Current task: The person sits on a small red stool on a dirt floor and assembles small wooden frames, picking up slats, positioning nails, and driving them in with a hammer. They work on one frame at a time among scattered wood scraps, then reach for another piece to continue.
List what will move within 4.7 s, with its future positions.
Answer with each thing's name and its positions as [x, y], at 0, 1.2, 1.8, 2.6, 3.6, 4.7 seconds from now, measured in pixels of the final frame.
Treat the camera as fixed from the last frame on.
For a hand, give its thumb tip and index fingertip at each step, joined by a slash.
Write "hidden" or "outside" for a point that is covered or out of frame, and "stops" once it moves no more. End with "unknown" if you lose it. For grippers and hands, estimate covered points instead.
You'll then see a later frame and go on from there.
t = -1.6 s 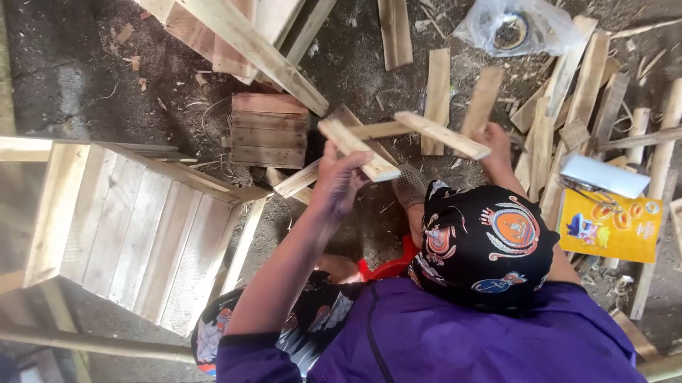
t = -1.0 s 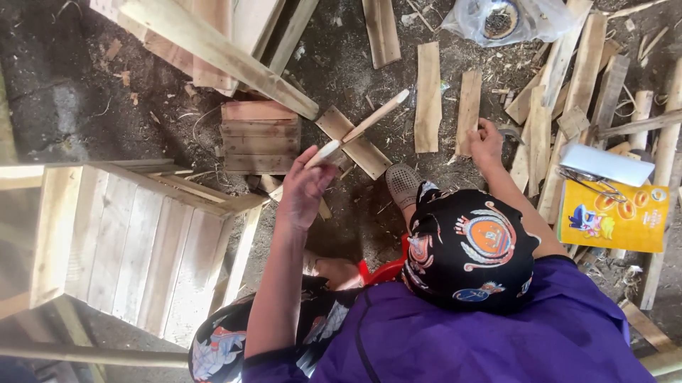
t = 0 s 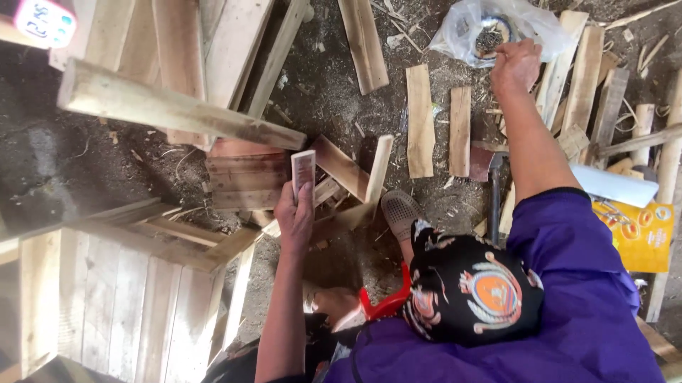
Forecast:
U-shaped wooden frame: [341, 213] [356, 203] [359, 201] [358, 200] [362, 200] [366, 200]
left hand: [307, 185]/[308, 190] [353, 136]/[356, 141] [358, 136]/[348, 123] [363, 135]/[353, 113] [365, 125]/[364, 122] [363, 122]/[363, 125]
right hand: [499, 57]/[494, 52] [509, 45]/[500, 37] [394, 150]/[395, 147] [372, 116]/[366, 115] [366, 120]/[369, 118] [405, 129]/[430, 102]

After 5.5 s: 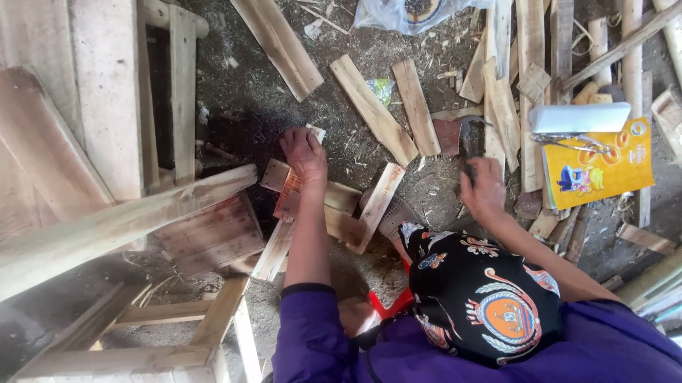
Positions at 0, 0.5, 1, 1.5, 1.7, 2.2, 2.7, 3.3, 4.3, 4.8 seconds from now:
U-shaped wooden frame: [337, 218] [337, 218] [335, 221] [335, 220] [335, 222] [332, 223] [336, 222] [335, 224] [327, 207] [320, 221]
claw hammer: [469, 151] [475, 156] [428, 130] [336, 136] [336, 134] [328, 136] [327, 141] [332, 140] [348, 112] [379, 91]
left hand: [311, 133]/[311, 134] [309, 135]/[310, 134] [307, 135]/[307, 135] [308, 138]/[305, 138] [308, 136]/[307, 137] [317, 147]/[290, 127] [321, 153]/[297, 136] [323, 154]/[301, 137] [322, 131]/[306, 114] [312, 154]/[292, 135]
right hand: [461, 175]/[468, 163] [474, 177]/[484, 164] [426, 154]/[425, 132] [350, 152]/[345, 135] [346, 149]/[344, 128] [350, 151]/[344, 131] [349, 151]/[341, 133] [357, 144]/[346, 130] [368, 121]/[367, 103] [395, 101]/[393, 91]

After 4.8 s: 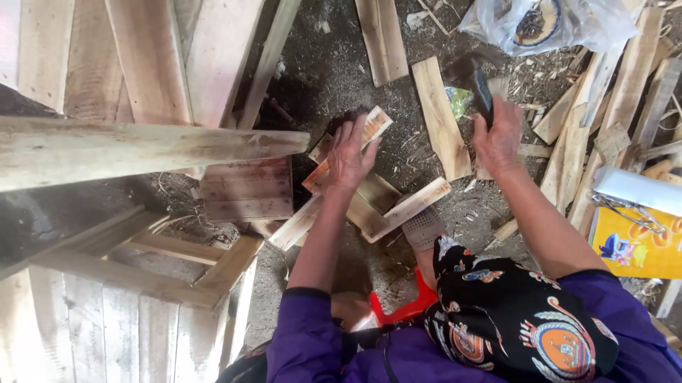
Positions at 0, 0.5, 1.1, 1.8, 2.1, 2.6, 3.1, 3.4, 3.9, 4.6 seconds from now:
U-shaped wooden frame: [362, 207] [342, 228] [347, 236] [350, 240] stops
claw hammer: [483, 98] [484, 108] [484, 108] [474, 140] [406, 169] [381, 186] [382, 174] [385, 179] [386, 183] [407, 172]
long pale wooden slat: [441, 118] [432, 112] [425, 130] stops
left hand: [376, 140]/[365, 115] [350, 159]/[333, 138] [355, 176]/[340, 147] [346, 183]/[328, 162] [348, 186]/[330, 162] [347, 188]/[330, 164] [345, 189]/[330, 163] [346, 189]/[331, 165] [344, 191]/[330, 165] [349, 185]/[334, 161]
right hand: [477, 115]/[479, 104] [428, 151]/[436, 117] [450, 136]/[462, 116] [475, 166]/[490, 157] [420, 196]/[422, 181] [401, 197]/[402, 178] [403, 192]/[406, 173] [410, 193]/[410, 172] [407, 195]/[410, 183] [417, 195]/[419, 185]

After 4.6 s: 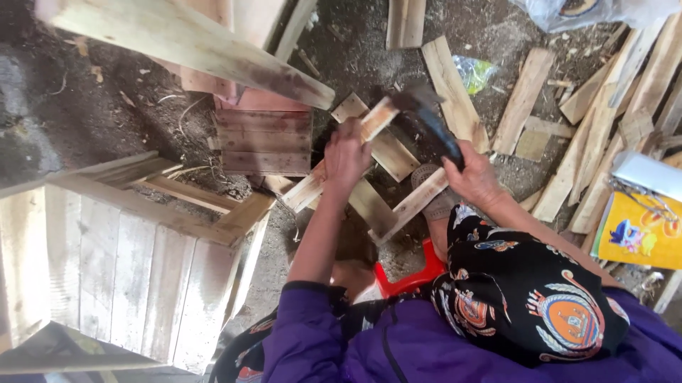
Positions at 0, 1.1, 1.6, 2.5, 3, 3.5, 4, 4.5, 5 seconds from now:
U-shaped wooden frame: [368, 202] [370, 200] [370, 199] [373, 195] [374, 196] [374, 197] [358, 184] [358, 184] [370, 196]
claw hammer: [437, 130] [537, 116] stops
small metal nail: hidden hidden hidden hidden hidden hidden [444, 121] [401, 150] [385, 114]
left hand: [370, 147]/[359, 121] [368, 147]/[355, 120] [366, 146]/[352, 120] [366, 130]/[361, 113] [366, 132]/[362, 116] [364, 132]/[362, 114] [418, 136]/[412, 121] [400, 150]/[395, 146] [390, 115]/[386, 112]
right hand: [440, 161]/[443, 151] [463, 140]/[465, 138] [436, 126]/[443, 124] outside [558, 13]/outside outside [443, 127]/[445, 119] [400, 151]/[398, 146] [436, 125]/[434, 118]

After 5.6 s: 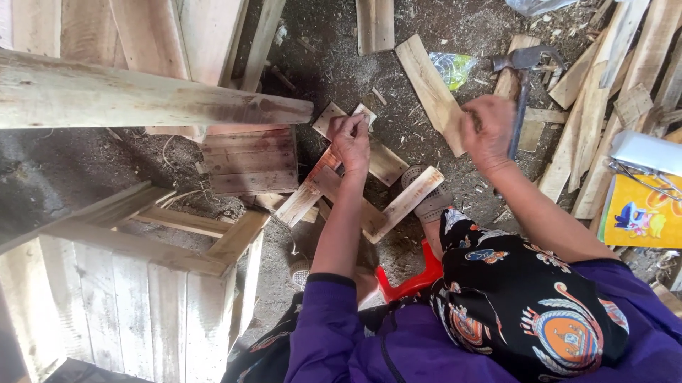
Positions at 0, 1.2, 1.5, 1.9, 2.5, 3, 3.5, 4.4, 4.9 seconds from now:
U-shaped wooden frame: [360, 207] [360, 207] [361, 208] [360, 209] [359, 205] [348, 199] [356, 208] stops
claw hammer: [520, 109] [449, 117] [422, 124] [416, 127] [394, 133] [398, 128] [394, 138] [386, 141] [400, 158]
left hand: [370, 118]/[366, 116] [366, 118]/[364, 117] [365, 118]/[363, 116] [365, 119]/[364, 118] [362, 122]/[362, 126] [364, 121]/[363, 122] [363, 137]/[351, 119] [358, 136]/[351, 121] [352, 133]/[347, 118]
right hand: [466, 113]/[461, 111] [437, 133]/[447, 112] [419, 141]/[424, 118] [409, 143]/[414, 118] [393, 147]/[393, 124] [394, 143]/[395, 118] [392, 148]/[392, 122] [388, 155]/[386, 131] [393, 163]/[381, 147]

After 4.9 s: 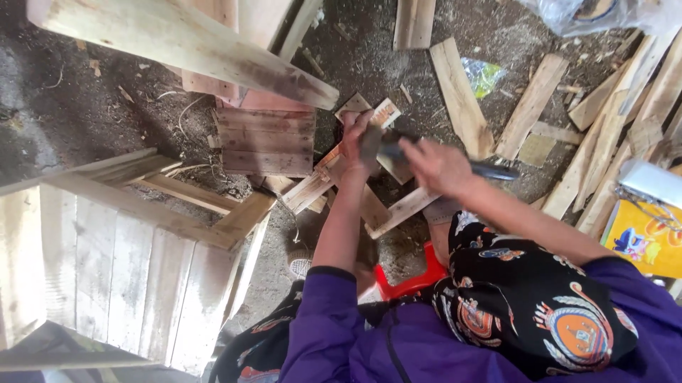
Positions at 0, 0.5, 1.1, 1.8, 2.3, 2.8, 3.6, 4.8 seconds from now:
U-shaped wooden frame: [369, 202] [368, 204] [369, 200] [368, 204] [362, 198] [357, 196] [351, 192] [314, 248]
claw hammer: [421, 157] [419, 146] [417, 131] [415, 134] [513, 123] [523, 131] [532, 133] [532, 133]
left hand: [375, 127]/[372, 111] [373, 128]/[371, 116] [384, 129]/[374, 112] [384, 133]/[374, 116] [345, 139]/[337, 126] [369, 183]/[318, 170] [370, 202]/[321, 184] [344, 230]/[281, 210]
right hand: [413, 162]/[404, 144] [413, 157]/[410, 133] [415, 143]/[413, 116] [420, 148]/[415, 121] [505, 133]/[514, 115] [469, 113]/[479, 142] [399, 136]/[393, 119] [397, 174]/[369, 177]

